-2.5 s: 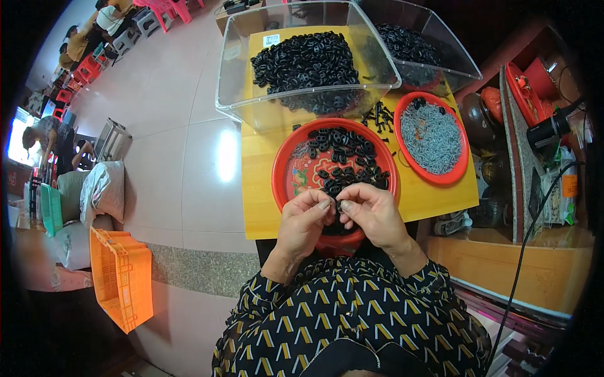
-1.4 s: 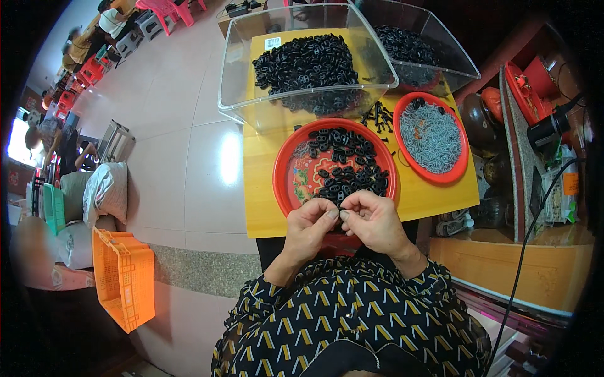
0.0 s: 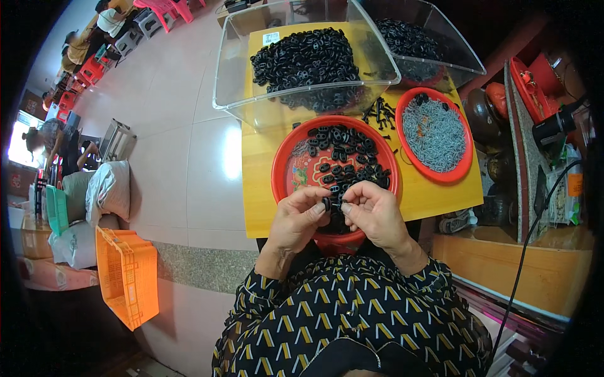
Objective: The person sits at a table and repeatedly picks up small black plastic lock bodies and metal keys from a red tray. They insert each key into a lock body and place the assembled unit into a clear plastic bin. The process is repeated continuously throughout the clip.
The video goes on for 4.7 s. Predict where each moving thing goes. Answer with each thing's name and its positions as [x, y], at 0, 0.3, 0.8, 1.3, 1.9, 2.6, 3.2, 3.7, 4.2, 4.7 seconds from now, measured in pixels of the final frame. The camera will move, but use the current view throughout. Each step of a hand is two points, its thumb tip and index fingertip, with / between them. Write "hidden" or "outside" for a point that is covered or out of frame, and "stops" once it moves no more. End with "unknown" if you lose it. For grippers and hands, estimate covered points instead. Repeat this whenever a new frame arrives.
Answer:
small black plastic lock body: [338, 204] [334, 205] [336, 207] [337, 209] [336, 215] [337, 216] [333, 209] [337, 216] hidden hidden
left hand: [323, 206]/[328, 192] [324, 209]/[329, 193] [328, 215]/[333, 199] [332, 215]/[337, 197] [333, 219]/[340, 203] [336, 220]/[341, 203] [330, 215]/[332, 197] [335, 226]/[337, 204] [294, 176]/[290, 171] [296, 176]/[292, 172]
right hand: [343, 207]/[344, 200] [340, 209]/[341, 203] [343, 212]/[344, 208] [341, 211]/[343, 207] [346, 216]/[341, 206] [343, 214]/[339, 209] [347, 204]/[341, 204] [342, 214]/[344, 218] [444, 32]/[437, 38] [392, 144]/[389, 141]

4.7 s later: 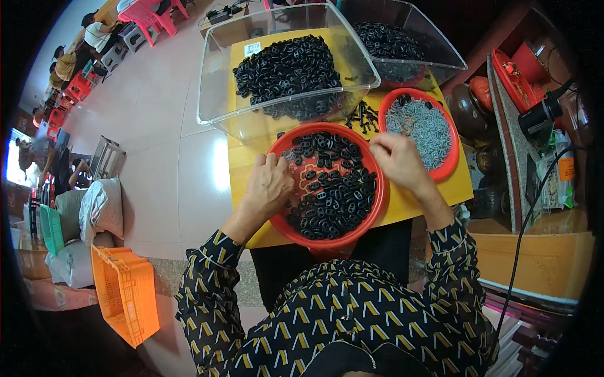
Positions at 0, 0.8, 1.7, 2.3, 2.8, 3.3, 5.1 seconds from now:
small black plastic lock body: hidden [339, 170] [325, 208] [327, 212] [324, 216] [324, 218] [350, 202]
left hand: [283, 185]/[279, 181] [288, 192]/[287, 187] [319, 211]/[320, 205] [306, 211]/[307, 205] [310, 217]/[309, 204] [315, 221]/[314, 210] [309, 191]/[310, 182]
right hand: [376, 147]/[373, 144] [355, 174]/[343, 168] [328, 211]/[326, 206] [328, 216]/[331, 213] [325, 218]/[327, 215] [326, 221]/[331, 219] [351, 205]/[350, 202]

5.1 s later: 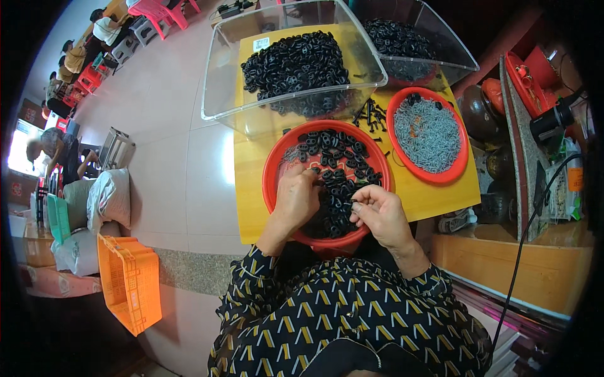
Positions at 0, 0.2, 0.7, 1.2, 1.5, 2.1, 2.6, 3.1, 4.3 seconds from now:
small black plastic lock body: [353, 202] [346, 199] [324, 204] [328, 207] [327, 207] [323, 211] [326, 216] [328, 211] hidden
black oval plastic lock shell: [318, 182] [318, 185] [315, 203] [312, 208] [316, 210] hidden hidden hidden hidden
left hand: [314, 188]/[315, 179] [314, 192]/[313, 185] [313, 203]/[311, 195] [309, 213]/[311, 197] [313, 217]/[315, 198] [319, 218]/[324, 202] [325, 222]/[329, 207] [325, 216]/[329, 199] [301, 181]/[297, 173]
right hand: [354, 205]/[353, 201] [350, 203]/[347, 198] [330, 204]/[326, 200] [331, 209]/[332, 207] [330, 209]/[333, 208] [329, 212]/[329, 207] [333, 215]/[330, 209] [335, 208]/[330, 204] [376, 149]/[375, 145]

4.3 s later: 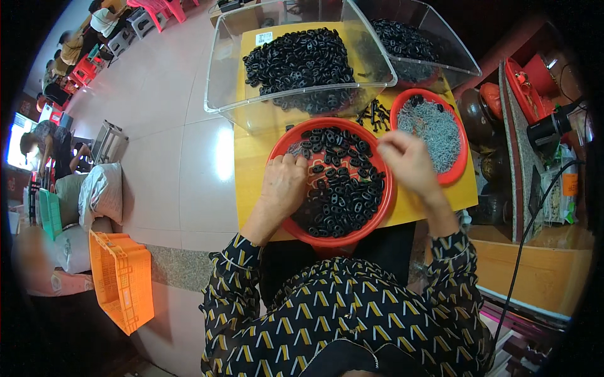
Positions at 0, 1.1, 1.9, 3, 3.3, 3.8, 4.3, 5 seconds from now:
small black plastic lock body: hidden hidden hidden [342, 188] [342, 189] [331, 219] [330, 209] [331, 208]
small metal key: hidden [285, 200] [286, 200] [284, 200] [316, 217] [328, 221] [324, 208] [327, 212]
left hand: [304, 178]/[300, 169] [282, 202]/[283, 201] [283, 202]/[284, 201] [285, 201]/[285, 200] [314, 220]/[315, 219] [325, 222]/[328, 220] [316, 210]/[316, 201] [322, 216]/[322, 200]
right hand: [383, 148]/[382, 144] [374, 203]/[360, 203] [369, 186]/[362, 180] [349, 191]/[345, 182] [346, 193]/[347, 189] [334, 219]/[335, 214] [336, 211]/[335, 205] [336, 216]/[336, 211]

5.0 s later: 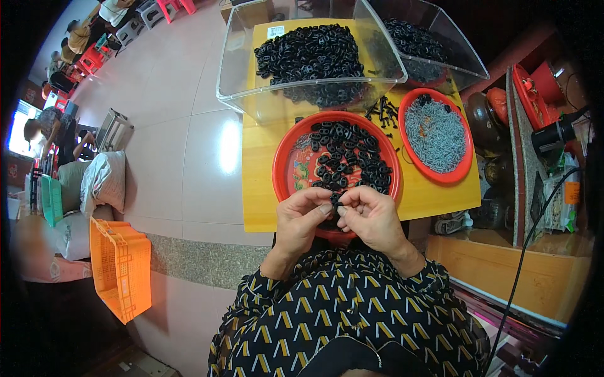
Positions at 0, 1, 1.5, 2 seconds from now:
small black plastic lock body: [336, 201] [346, 205] [365, 197] [365, 196]
left hand: [328, 208]/[328, 192] [340, 207]/[345, 195] [307, 170]/[306, 167] [316, 177]/[319, 167]
right hand: [341, 209]/[341, 204] [347, 207]/[347, 205] [366, 199]/[365, 195] [367, 198]/[364, 193]

